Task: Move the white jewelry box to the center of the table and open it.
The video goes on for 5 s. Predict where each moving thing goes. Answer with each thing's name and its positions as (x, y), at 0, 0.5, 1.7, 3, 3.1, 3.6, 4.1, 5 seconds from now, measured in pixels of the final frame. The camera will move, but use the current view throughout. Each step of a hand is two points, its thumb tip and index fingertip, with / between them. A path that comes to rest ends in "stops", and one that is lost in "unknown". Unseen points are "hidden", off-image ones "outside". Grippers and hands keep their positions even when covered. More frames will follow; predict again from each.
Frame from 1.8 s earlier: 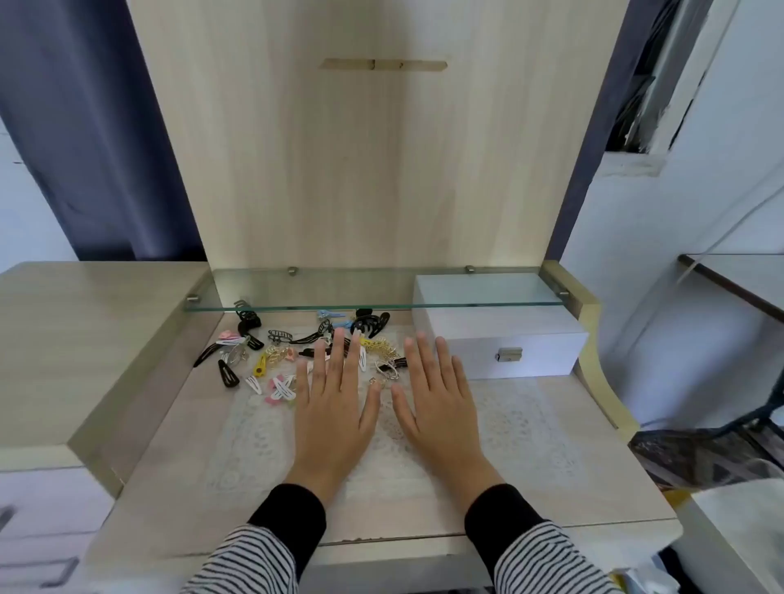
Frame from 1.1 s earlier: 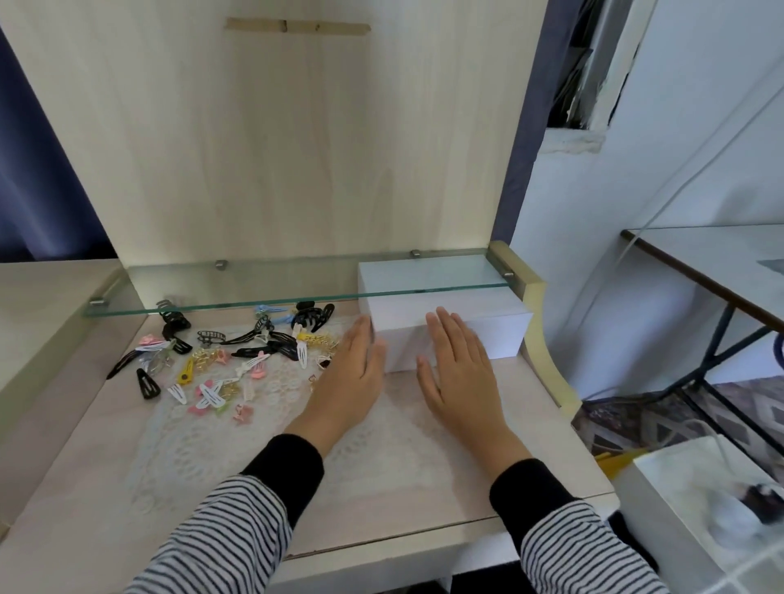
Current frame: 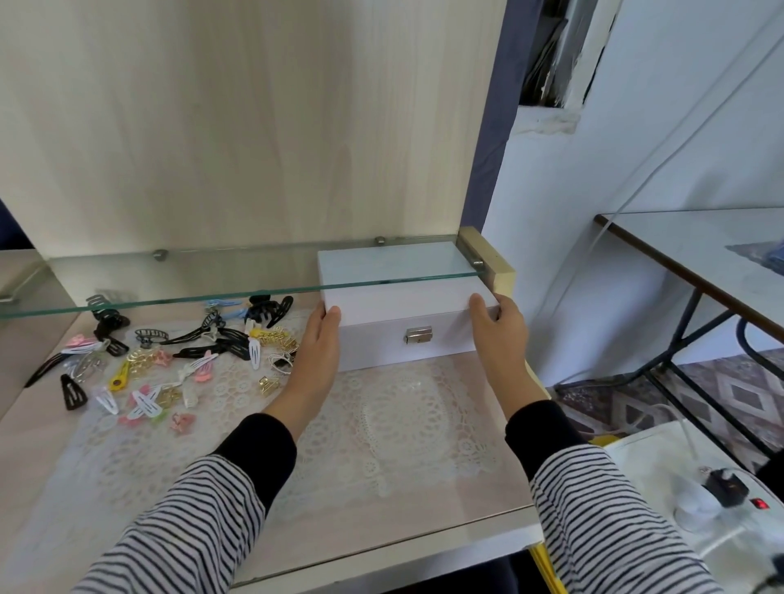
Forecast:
white jewelry box: (402, 307) (404, 312) (412, 353) (415, 379) (416, 380) stops
left hand: (332, 305)/(332, 298) (333, 311)/(335, 305) (329, 356)/(319, 324) (330, 388)/(315, 350) (331, 390)/(314, 352) (364, 402)/(363, 349) (368, 416)/(374, 369) (366, 432)/(382, 362)
right hand: (480, 295)/(484, 297) (488, 297)/(484, 300) (505, 339)/(506, 334) (518, 368)/(522, 360) (518, 368)/(524, 359) (448, 417)/(493, 406) (415, 430)/(460, 427) (420, 424)/(458, 425)

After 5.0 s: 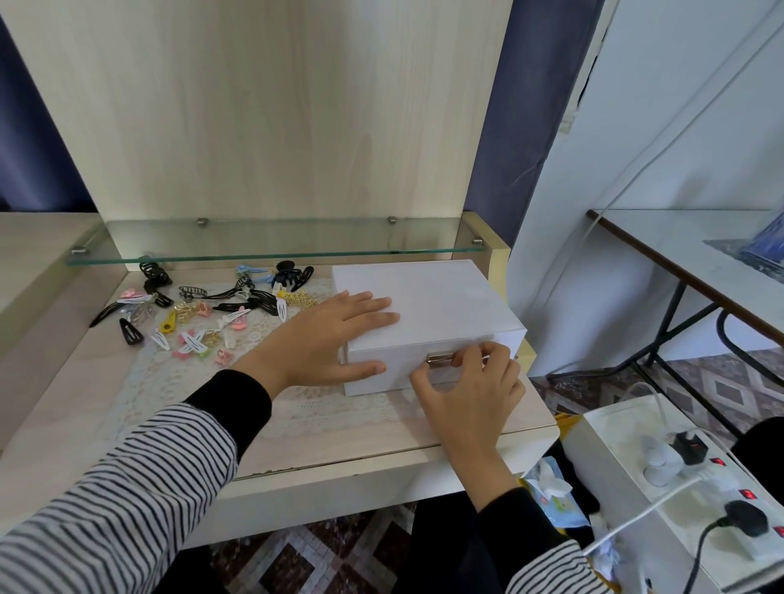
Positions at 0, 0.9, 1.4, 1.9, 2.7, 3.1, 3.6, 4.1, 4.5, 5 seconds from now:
left hand: (382, 361)/(395, 310) (379, 352)/(394, 305) (384, 274)/(391, 244) (377, 223)/(375, 202) (337, 233)/(337, 231) (336, 220)/(341, 229) (334, 216)/(334, 256) (345, 256)/(334, 226) (348, 260)/(329, 228) (314, 288)/(312, 259)
right hand: (425, 362)/(457, 364) (424, 358)/(454, 359) (430, 363)/(458, 364) (489, 300)/(502, 304) (490, 216)/(478, 219) (490, 203)/(475, 215) (482, 201)/(473, 226) (483, 240)/(469, 235) (488, 243)/(472, 234) (468, 257)/(477, 246)

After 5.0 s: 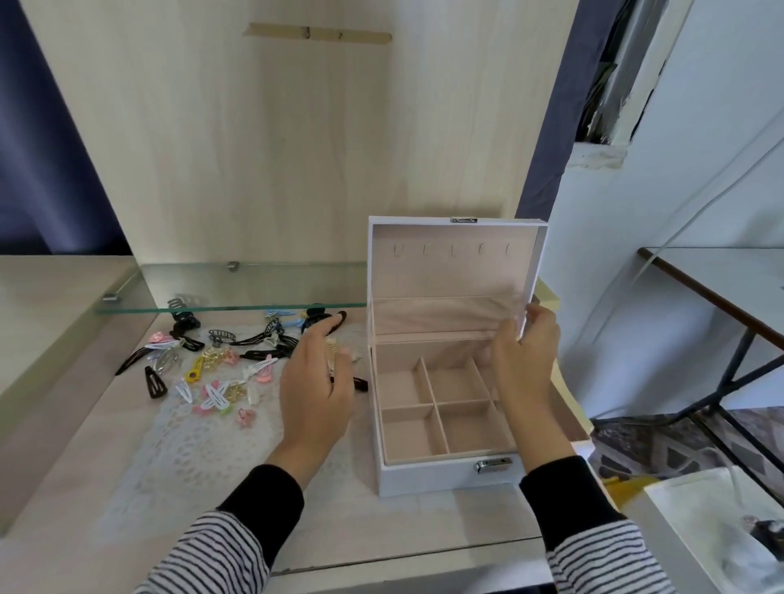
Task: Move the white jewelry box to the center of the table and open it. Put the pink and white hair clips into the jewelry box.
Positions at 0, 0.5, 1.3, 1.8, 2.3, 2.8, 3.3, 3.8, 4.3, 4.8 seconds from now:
white snap clip with pink decoration: (208, 403) (208, 403) (208, 403) (204, 398) (203, 408) (204, 402) (221, 361) (436, 375) (457, 415) (451, 433)
small peach-pink claw clip: (245, 418) (245, 418) (245, 418) (260, 398) (272, 390) (270, 390) (277, 339) (450, 333) (451, 360) (437, 383)
left hand: (342, 349)/(341, 316) (229, 380)/(232, 350) (197, 418)/(199, 402) (207, 403)/(206, 404) (197, 400)/(202, 411) (203, 406)/(203, 404) (221, 349)/(221, 345) (434, 356)/(433, 359) (464, 396)/(450, 398) (464, 413)/(456, 414)
right hand: (513, 315)/(523, 303) (315, 348)/(313, 322) (249, 416)/(233, 401) (256, 401)/(257, 396) (269, 393)/(270, 381) (266, 392)/(268, 383) (275, 339)/(275, 336) (448, 332)/(448, 326) (454, 359)/(447, 354) (439, 378)/(427, 374)

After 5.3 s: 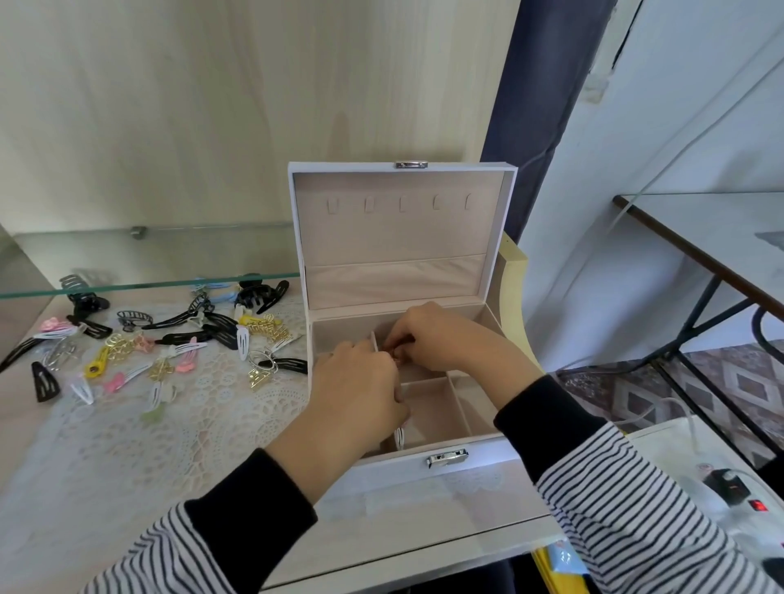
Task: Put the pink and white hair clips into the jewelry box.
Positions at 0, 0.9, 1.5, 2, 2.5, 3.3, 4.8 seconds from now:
white snap clip with green decoration: (154, 405) (154, 405) (154, 405) (133, 395) (205, 341) (420, 419) (408, 432)
small white claw clip: (168, 393) (168, 393) (168, 393) (171, 381) (236, 295) (405, 340) (403, 362)
left hand: (412, 398)/(399, 391) (156, 362)/(146, 349) (145, 426)/(138, 404) (107, 404)/(115, 398) (172, 316)/(182, 308) (427, 383)/(421, 389) (298, 324)/(305, 330)
right hand: (400, 348)/(382, 352) (227, 328)/(213, 300) (171, 394)/(177, 378) (163, 380)/(165, 373) (232, 294)/(235, 296) (404, 342)/(399, 340) (374, 312)/(359, 304)

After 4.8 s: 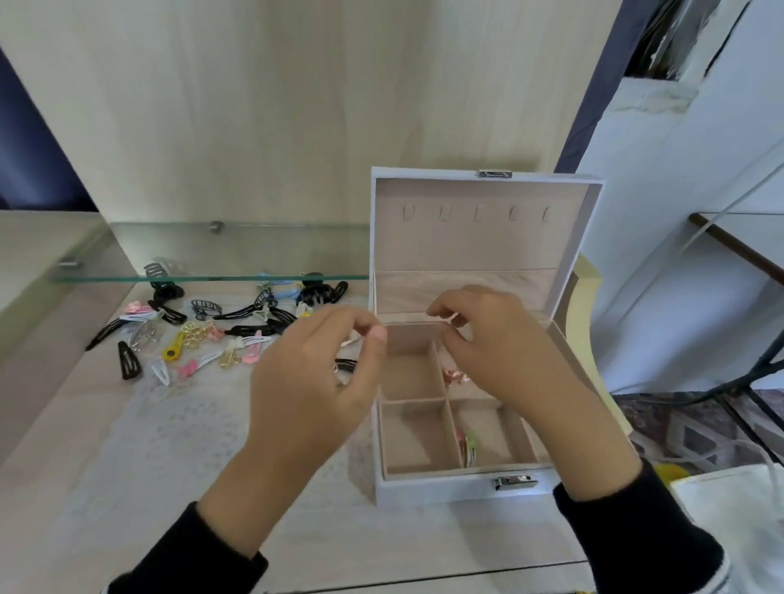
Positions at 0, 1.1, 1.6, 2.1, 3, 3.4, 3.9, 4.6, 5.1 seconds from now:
white snap clip with pink butterfly: (196, 364) (196, 364) (194, 363) (189, 355) (191, 333) (364, 305) (481, 405) (483, 447) (485, 444)
pink snap clip with round decoration: (251, 354) (251, 354) (255, 367) (244, 375) (248, 349) (415, 314) (507, 407) (499, 443) (500, 444)
left hand: (374, 329)/(378, 335) (182, 377)/(178, 356) (187, 367)/(184, 361) (185, 357)/(185, 343) (195, 329)/(196, 310) (368, 295)/(369, 287) (484, 388)/(491, 385) (488, 425)/(484, 423) (482, 369)/(491, 361)
right hand: (442, 321)/(426, 312) (251, 367)/(252, 354) (248, 370)/(261, 367) (253, 354)/(261, 351) (254, 339)/(255, 330) (423, 305)/(411, 296) (498, 397)/(491, 386) (492, 416)/(484, 389) (488, 370)/(490, 364)

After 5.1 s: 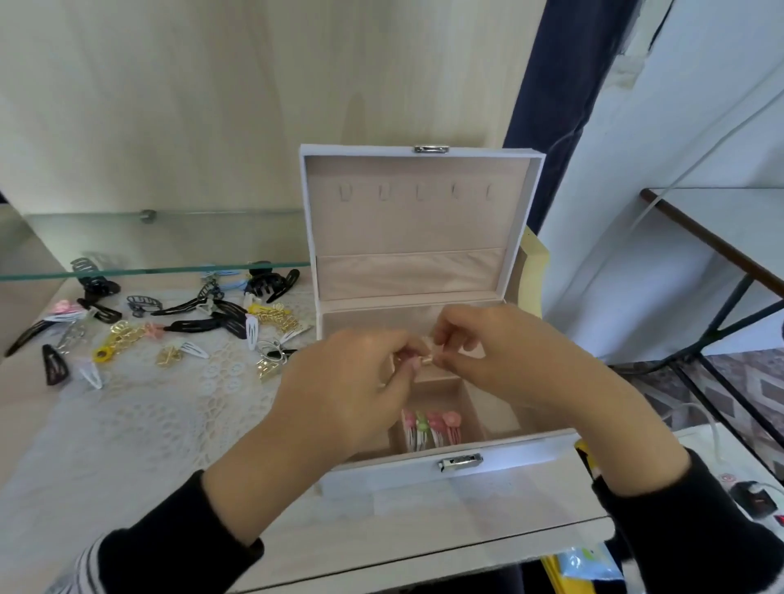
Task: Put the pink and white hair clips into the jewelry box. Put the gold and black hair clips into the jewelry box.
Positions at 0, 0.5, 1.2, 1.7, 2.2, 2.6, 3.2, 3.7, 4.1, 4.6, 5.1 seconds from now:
small gold claw clip: (169, 355) (169, 355) (169, 355) (145, 357) (150, 356) (127, 335) (157, 260) (414, 294) (424, 322) (433, 335) (427, 339)
white snap clip: (192, 350) (192, 350) (192, 350) (192, 350) (196, 359) (189, 368) (242, 322) (437, 348) (443, 399) (441, 417) (441, 423)
left hand: (421, 352)/(431, 343) (194, 320)/(210, 294) (156, 359)/(147, 351) (137, 365)/(146, 353) (146, 362)/(142, 364) (127, 345)/(126, 351) (179, 266)/(153, 243) (418, 310)/(421, 280) (418, 330)/(435, 321) (422, 326)/(441, 328) (411, 335)/(431, 332)
right hand: (430, 353)/(433, 345) (250, 311)/(235, 293) (183, 354)/(196, 354) (189, 361)/(185, 346) (186, 362)/(201, 356) (191, 389)/(187, 376) (233, 331)/(217, 307) (425, 336)/(430, 318) (436, 399)/(436, 383) (428, 397)/(428, 387) (435, 408)/(434, 397)

